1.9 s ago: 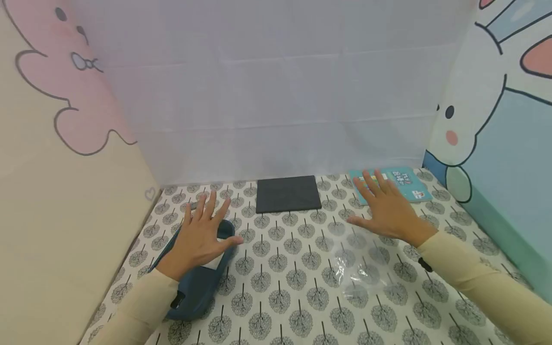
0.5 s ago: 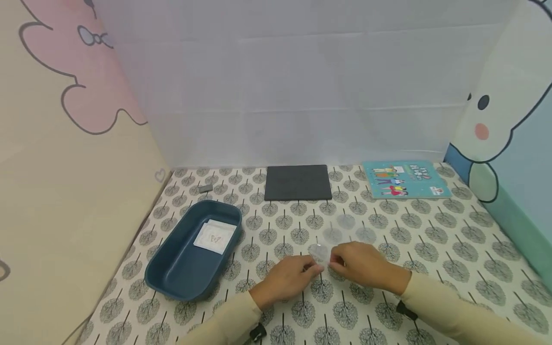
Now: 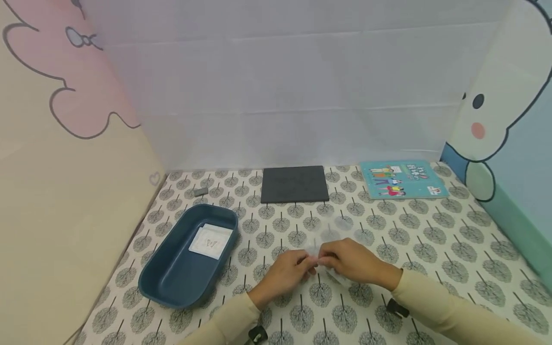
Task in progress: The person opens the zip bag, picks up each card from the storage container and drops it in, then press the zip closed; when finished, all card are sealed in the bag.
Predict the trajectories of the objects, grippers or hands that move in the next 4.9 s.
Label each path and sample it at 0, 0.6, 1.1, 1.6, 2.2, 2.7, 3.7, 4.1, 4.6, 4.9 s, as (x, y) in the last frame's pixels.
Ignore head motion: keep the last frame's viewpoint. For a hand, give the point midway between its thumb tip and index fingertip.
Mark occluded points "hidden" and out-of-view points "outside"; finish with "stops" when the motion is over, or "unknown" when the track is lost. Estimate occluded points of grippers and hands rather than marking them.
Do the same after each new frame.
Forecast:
clear plastic zip bag: (340, 240) (338, 237) (334, 242) (330, 252) (333, 278) (331, 259) (323, 254) (325, 250) (329, 245) (330, 245)
left hand: (316, 265) (316, 262) (307, 267) (307, 260) (310, 259) (305, 254) (289, 241) (252, 242) (209, 234) (209, 243)
right hand: (318, 265) (322, 259) (332, 239) (322, 263) (313, 275) (320, 266) (312, 249) (311, 243) (316, 238) (318, 239)

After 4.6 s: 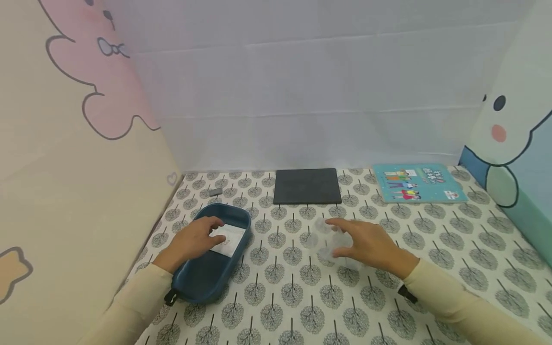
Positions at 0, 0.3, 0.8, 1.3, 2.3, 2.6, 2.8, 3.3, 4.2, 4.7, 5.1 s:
white paper card with writing: (227, 241) (227, 241) (231, 241) (227, 240) (224, 230) (230, 230) (234, 230) (251, 233) (292, 237) (307, 243) (314, 245)
left hand: (222, 232) (223, 241) (225, 243) (220, 246) (218, 232) (225, 230) (230, 231) (247, 233) (287, 238) (297, 249) (301, 253)

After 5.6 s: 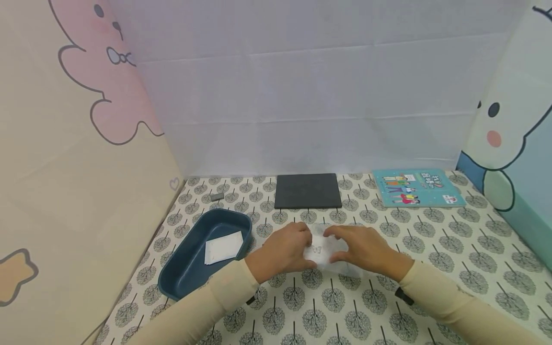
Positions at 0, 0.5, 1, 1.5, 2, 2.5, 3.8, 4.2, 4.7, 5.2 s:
white paper card with writing: (321, 249) (323, 250) (332, 250) (336, 248) (337, 249) (337, 250) (342, 248) stops
plain white paper card: (223, 248) (223, 248) (223, 248) (223, 248) (223, 248) (223, 248) (223, 248) (223, 248) (234, 245) (234, 241)
left hand: (310, 258) (305, 257) (314, 257) (314, 255) (317, 258) (291, 250) (227, 239) (227, 244) (224, 249) (224, 247)

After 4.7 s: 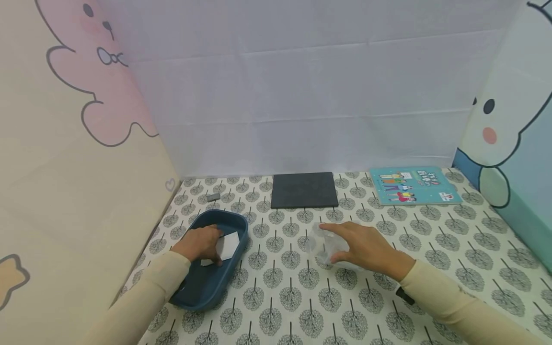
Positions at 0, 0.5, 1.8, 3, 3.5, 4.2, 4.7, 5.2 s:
plain white paper card: (225, 247) (226, 246) (225, 230) (281, 236) (297, 242) (310, 248) (315, 249) (318, 249)
left hand: (221, 250) (220, 248) (219, 230) (275, 242) (290, 247) (294, 256) (304, 250) (301, 254)

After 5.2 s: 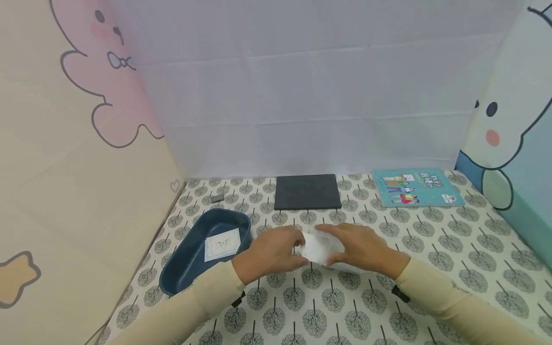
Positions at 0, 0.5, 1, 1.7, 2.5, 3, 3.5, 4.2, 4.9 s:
plain white paper card: (322, 247) (328, 248) (333, 249) (334, 249) (335, 249) stops
left hand: (305, 254) (316, 262) (307, 255) (279, 244) (237, 231) (227, 240) (225, 247) (221, 255) (221, 252)

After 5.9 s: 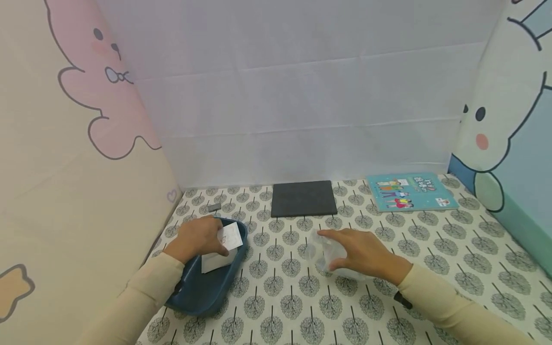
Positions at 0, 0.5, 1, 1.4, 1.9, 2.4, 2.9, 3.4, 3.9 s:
white paper card with writing: (228, 238) (248, 239) (270, 244) (286, 248) (297, 251) (306, 253) (313, 256) (315, 254) (318, 254)
left hand: (222, 246) (244, 243) (266, 246) (280, 250) (292, 256) (299, 257) (303, 266) (304, 256) (305, 264)

